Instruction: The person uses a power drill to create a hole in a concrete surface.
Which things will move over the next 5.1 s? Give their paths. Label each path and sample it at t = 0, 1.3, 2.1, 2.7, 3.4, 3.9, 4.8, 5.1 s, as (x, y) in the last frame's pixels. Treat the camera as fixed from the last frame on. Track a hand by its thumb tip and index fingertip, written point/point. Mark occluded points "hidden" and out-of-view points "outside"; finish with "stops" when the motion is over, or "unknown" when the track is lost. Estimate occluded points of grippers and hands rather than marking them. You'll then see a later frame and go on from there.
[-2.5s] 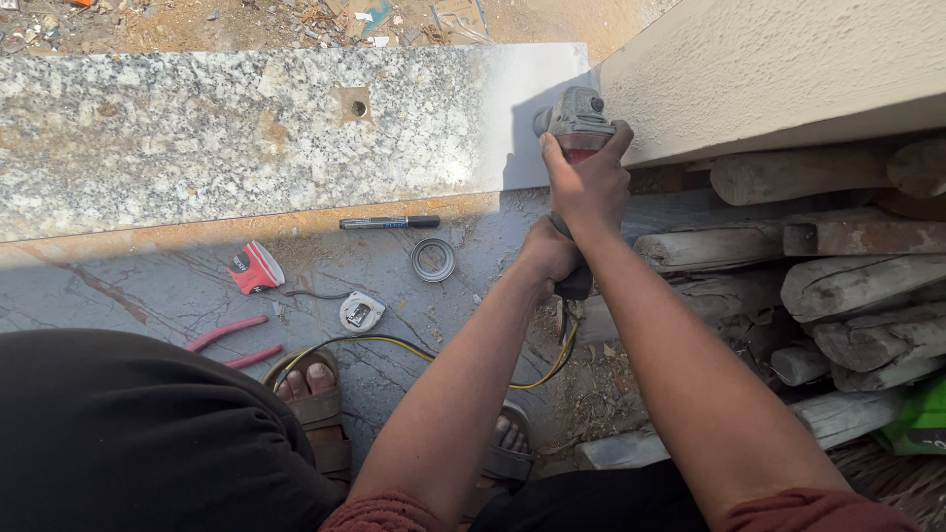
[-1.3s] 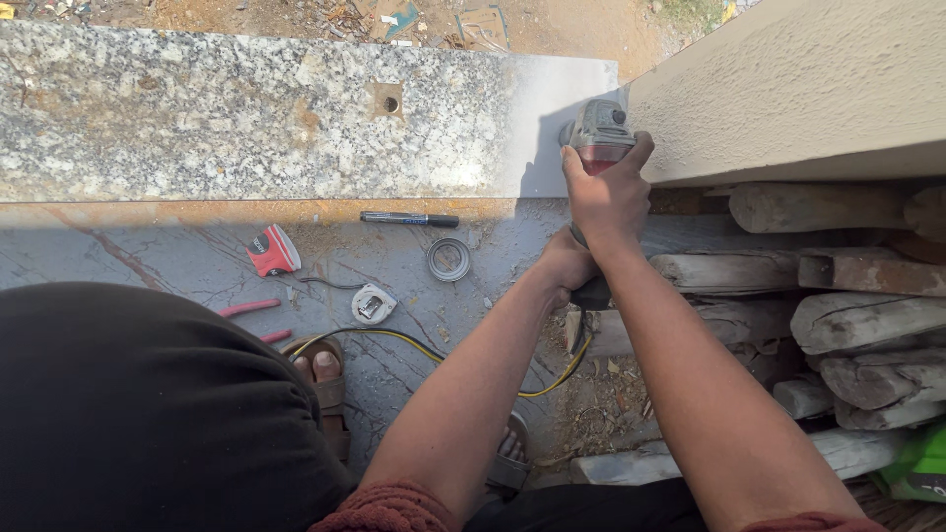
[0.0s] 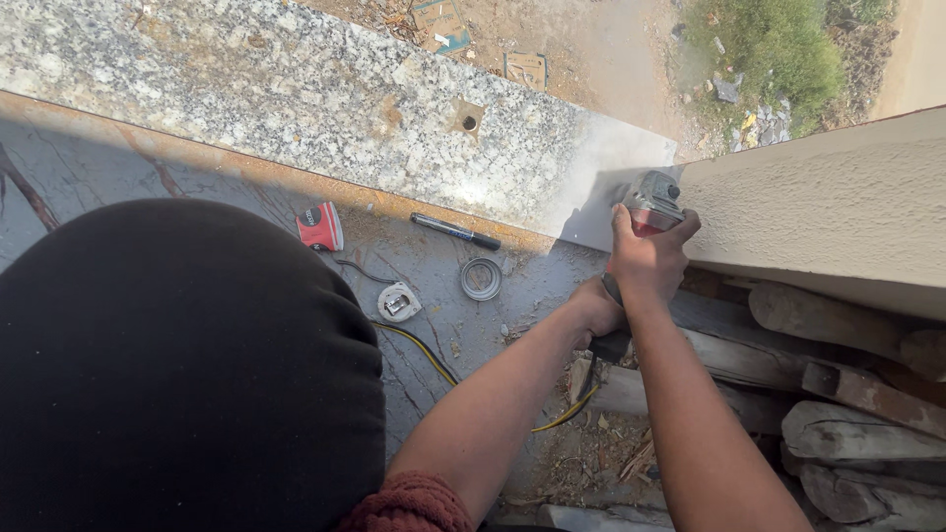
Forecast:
left hand: (649, 319)/(642, 304) (647, 328)/(625, 302) (642, 329)/(626, 311) (644, 330)/(618, 306) (644, 330)/(632, 312) (645, 330)/(612, 297) (643, 331)/(613, 302) (646, 331)/(619, 307)

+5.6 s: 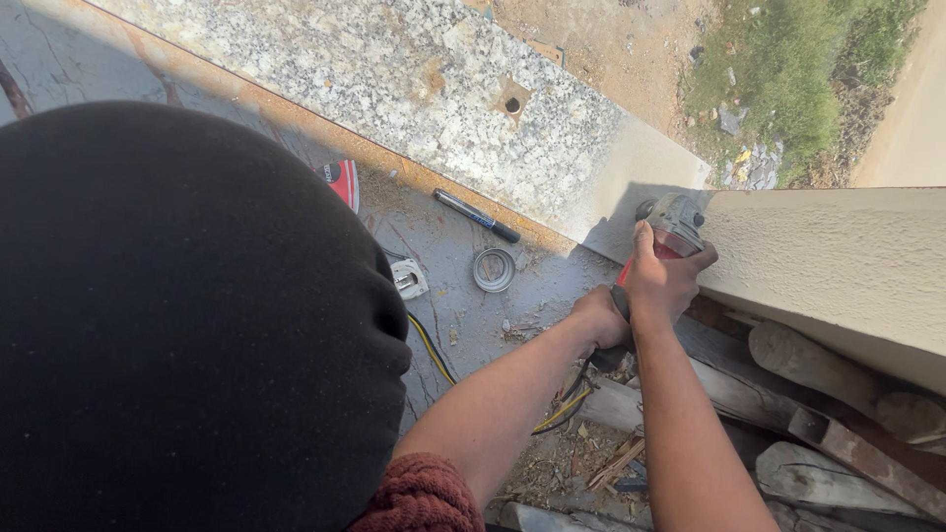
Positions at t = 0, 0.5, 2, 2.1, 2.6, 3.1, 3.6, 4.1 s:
red and grey angle grinder with core drill bit: (664, 253) (664, 252) (664, 256) (663, 256) (662, 254) (663, 253) (665, 253) (744, 284)
left hand: (645, 343)/(614, 309) (647, 344)/(614, 307) (647, 344)/(613, 306) (647, 345)/(613, 307) (649, 341)/(617, 311) (652, 342)/(625, 312) (657, 339)/(628, 311) (726, 378)/(679, 327)
right hand: (641, 227)/(709, 244) (641, 229)/(704, 244) (637, 231)/(703, 244) (637, 231)/(702, 244) (637, 231)/(702, 244) (639, 231)/(707, 244) (643, 230)/(712, 244) (720, 252)/(824, 261)

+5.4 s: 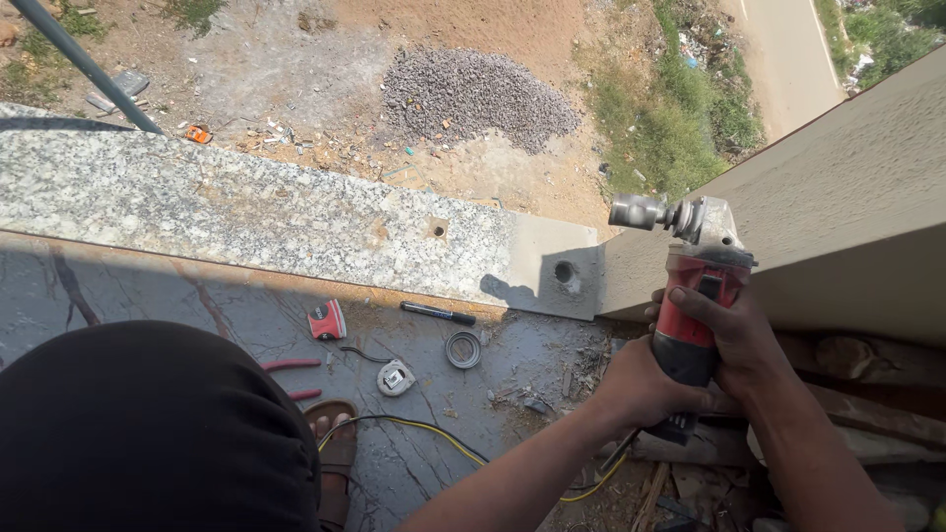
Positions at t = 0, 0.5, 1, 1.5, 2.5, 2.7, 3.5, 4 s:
red and grey angle grinder with core drill bit: (701, 293) (705, 287) (717, 304) (716, 311) (726, 305) (725, 301) stops
left hand: (711, 405)/(681, 370) (709, 395)/(655, 350) (734, 413)/(670, 362) (737, 421)/(677, 371) (746, 422)/(677, 359) (746, 420)/(677, 360) (746, 420)/(677, 362) (742, 412)/(673, 356)
right hand: (676, 298)/(680, 273) (675, 297)/(680, 281) (683, 308)/(696, 284) (678, 312)/(699, 283) (687, 310)/(707, 281) (687, 309)/(705, 279) stops

